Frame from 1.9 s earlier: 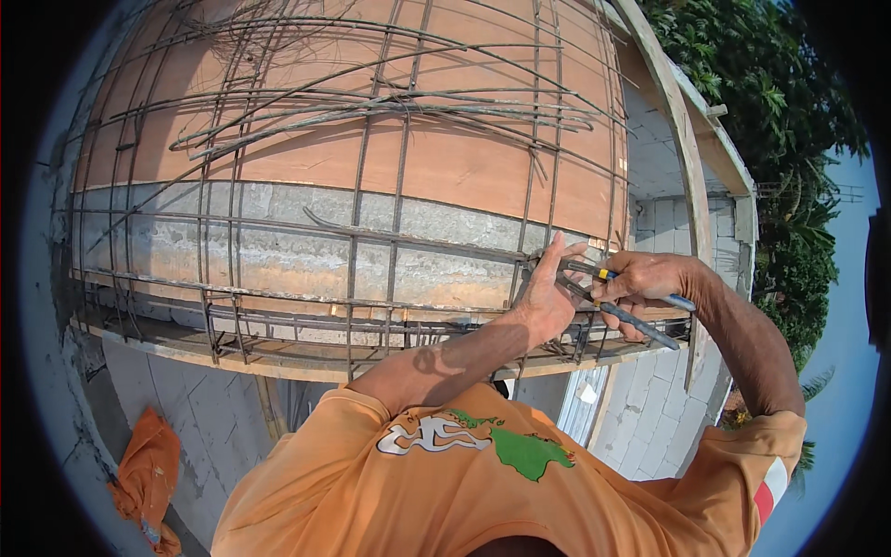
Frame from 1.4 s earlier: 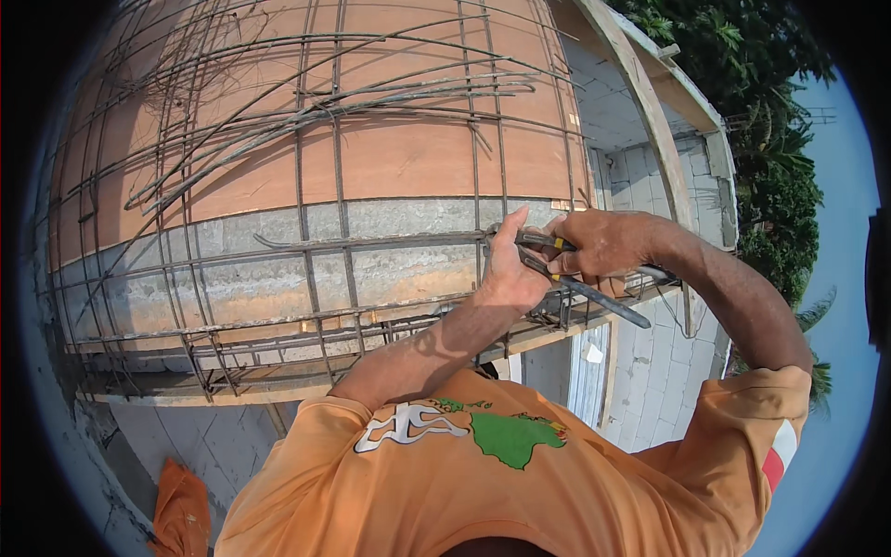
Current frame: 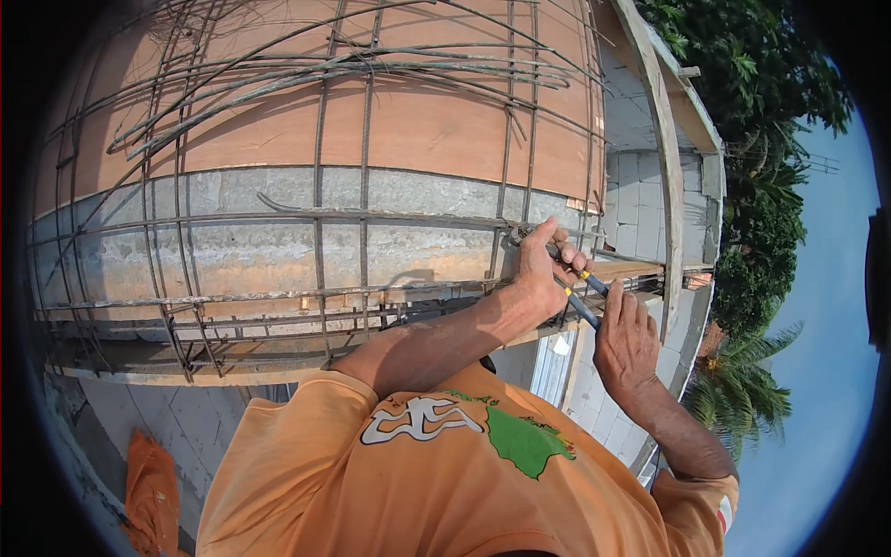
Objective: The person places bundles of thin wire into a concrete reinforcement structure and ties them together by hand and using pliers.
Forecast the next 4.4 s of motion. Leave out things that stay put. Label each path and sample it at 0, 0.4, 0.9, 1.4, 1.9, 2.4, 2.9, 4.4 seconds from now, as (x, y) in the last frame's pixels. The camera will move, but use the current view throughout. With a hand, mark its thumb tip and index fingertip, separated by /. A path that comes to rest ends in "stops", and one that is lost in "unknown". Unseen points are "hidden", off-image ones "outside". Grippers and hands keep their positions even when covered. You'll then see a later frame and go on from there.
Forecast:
blue-handled pliers with yellow bands: (571, 278) (556, 284) (555, 276) (550, 293) (551, 290) (550, 292) (542, 301) (542, 299)
strand of thin tie wire: (644, 389) (624, 413) (589, 405) (553, 396) (573, 415) (591, 432) (596, 426) hidden
left hand: (552, 212)/(559, 234) (547, 219)/(564, 243) (547, 219)/(549, 246) (555, 233)/(562, 257) (547, 226)/(552, 254) (546, 238)/(545, 264) (553, 246)/(560, 275) (541, 239)/(549, 261)
right hand: (604, 323)/(623, 281) (586, 333)/(571, 343) (583, 323)/(597, 287) (575, 335)/(561, 348) (584, 340)/(587, 316) (558, 346)/(593, 307) (566, 333)/(545, 356) (569, 338)/(547, 349)

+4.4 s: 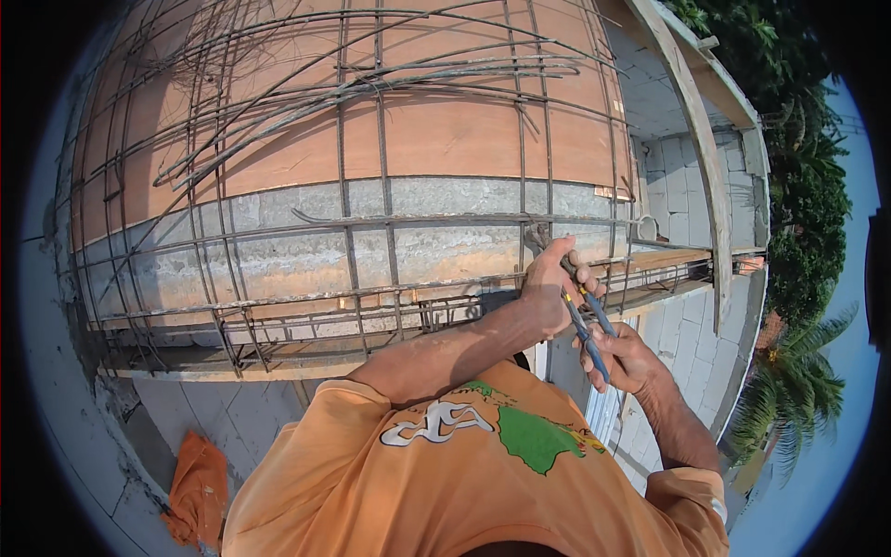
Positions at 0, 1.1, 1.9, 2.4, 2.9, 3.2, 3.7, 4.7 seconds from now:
blue-handled pliers with yellow bands: (572, 290) (582, 280) (584, 277) (577, 282) (578, 275) (567, 281) (596, 272) (331, 345)
left hand: (567, 230)/(579, 252) (570, 229)/(574, 265) (576, 231)/(581, 255) (579, 226)/(572, 251) (573, 218)/(578, 250) (571, 216)/(575, 249) (572, 215)/(594, 233) (269, 312)/(290, 299)
right hand: (599, 328)/(579, 340) (601, 314)/(592, 322) (599, 306)/(586, 314) (609, 307)/(586, 314) (592, 315)/(585, 313) (604, 316)/(580, 327) (612, 340)/(601, 302) (440, 62)/(428, 55)

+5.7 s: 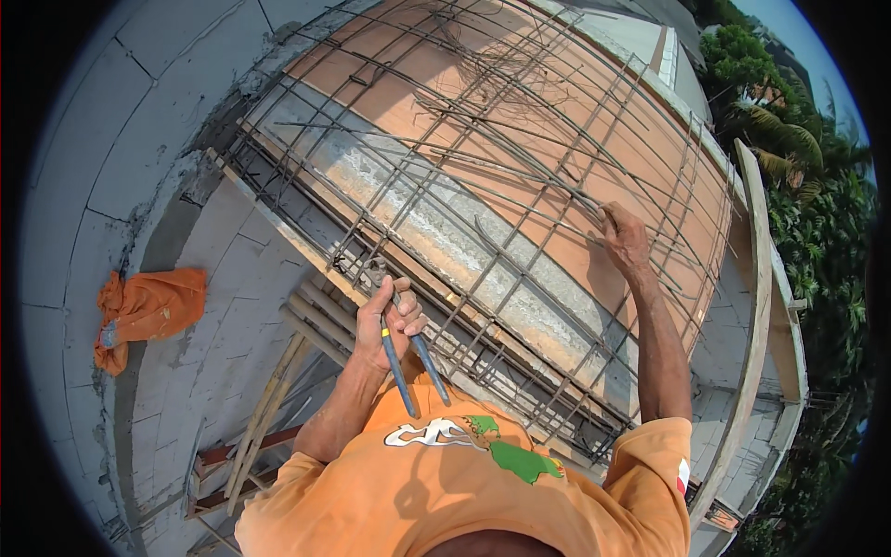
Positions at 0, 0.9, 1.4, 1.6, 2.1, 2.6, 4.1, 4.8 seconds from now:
blue-handled pliers with yellow bands: (397, 331) (390, 333) (381, 339) (377, 339) (378, 337) (378, 333) (373, 332) (383, 332)
thin steel rod: (557, 184) (441, 211) (381, 171) (370, 172) (376, 168) (372, 169) (387, 170) hidden
left hand: (383, 273)/(405, 279) (378, 284)/(406, 290) (390, 289)/(418, 295) (393, 290)/(417, 298) (402, 291)/(425, 305) (408, 297)/(426, 316) (411, 303)/(424, 323) (392, 282)/(420, 297)
right hand: (600, 211)/(604, 207) (467, 231)/(460, 221) (359, 160)/(352, 149) (346, 156)/(337, 143) (348, 156)/(334, 143) (335, 160)/(329, 151) (357, 164)/(367, 135) (420, 363)/(422, 354)

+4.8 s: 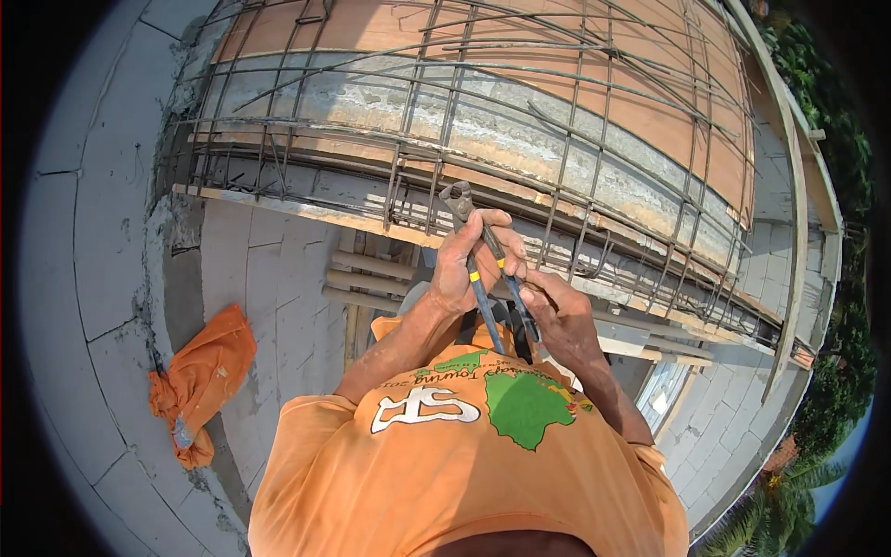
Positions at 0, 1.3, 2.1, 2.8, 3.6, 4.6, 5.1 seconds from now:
blue-handled pliers with yellow bands: (484, 267) (239, 97) (323, 29) (313, 33) stops
strand of thin tie wire: hidden hidden (532, 264) (464, 198) (439, 178) (425, 164) (421, 149)
left hand: (466, 208)/(506, 211) (264, 53)/(279, 48) (371, 30)/outside (374, 75)/(381, 54) (397, 122)/(413, 125) (390, 109)/(396, 106) (395, 122)/(398, 113)
right hand: (533, 284)/(525, 272) (623, 452)/(634, 446) (540, 294)/(539, 273) (488, 230)/(478, 201) (477, 205)/(477, 195) (445, 198)/(454, 186) (436, 190)/(441, 176)

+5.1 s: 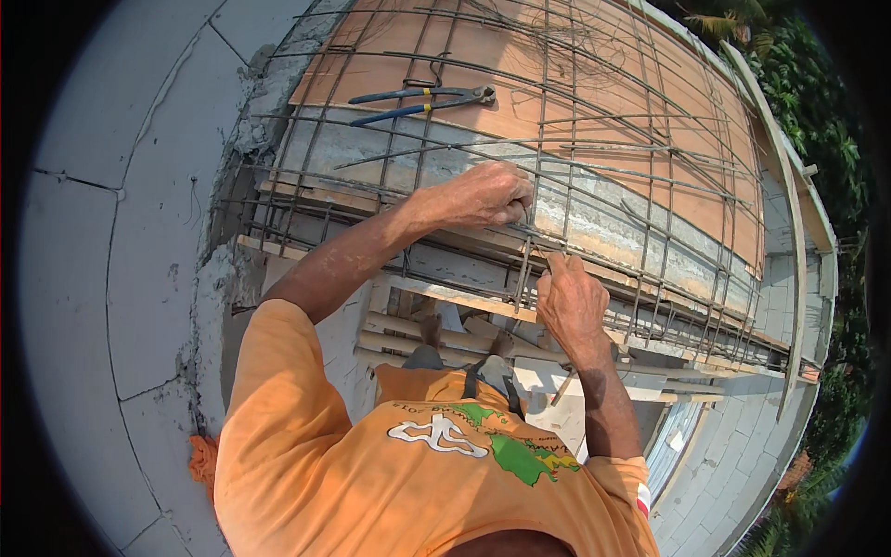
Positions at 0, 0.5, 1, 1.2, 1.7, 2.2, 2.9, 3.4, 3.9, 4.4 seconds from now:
blue-handled pliers with yellow bands: (426, 100) (426, 100) (426, 100) (426, 100) (426, 100) (426, 100) (426, 100) (426, 100) (436, 99) (451, 99)
strand of thin tie wire: (540, 240) (543, 228) (543, 221) (540, 222) (546, 226) (556, 235) (556, 226) (559, 242) hidden hidden
left hand: (517, 210)/(519, 202) (535, 217)/(543, 202) (536, 228)/(536, 170) (526, 228)/(527, 166) (537, 239)/(540, 215) (542, 236)/(541, 225) (541, 232)/(537, 224) (546, 236)/(544, 229) (549, 239)/(550, 238) (544, 226)/(544, 225)
right hand: (551, 276)/(556, 264) (551, 252)/(555, 242) (547, 223)/(544, 211) (547, 221)/(547, 217) (549, 217)/(553, 222) (573, 237)/(574, 242) (581, 230)/(582, 222) (565, 255)/(571, 254) (475, 94)/(477, 91) (461, 84)/(469, 91)

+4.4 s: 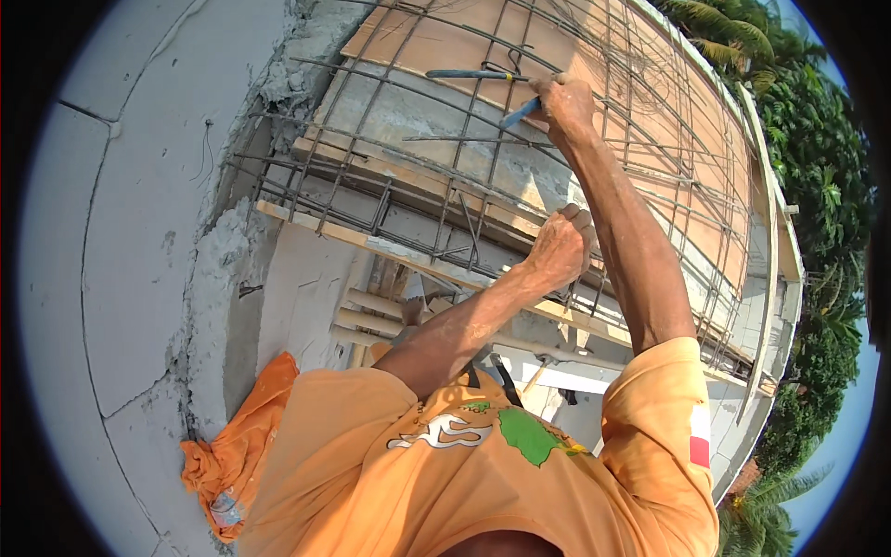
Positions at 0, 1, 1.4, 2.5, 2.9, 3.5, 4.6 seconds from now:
blue-handled pliers with yellow bands: (518, 92) (778, 431) (781, 444) (608, 422) (547, 367) (601, 367) (655, 274)
left hand: (589, 234)/(589, 233) (587, 237)/(589, 231) (583, 233)/(580, 227) (586, 236)/(581, 228) (589, 236)/(589, 230) (588, 240)/(590, 236) (576, 248)/(587, 240)
right hand: (533, 80)/(535, 88) (769, 436)/(751, 427) (770, 458)/(761, 447) (619, 452)/(596, 452) (567, 389)/(541, 395) (580, 393)/(579, 383) (671, 292)/(671, 284)

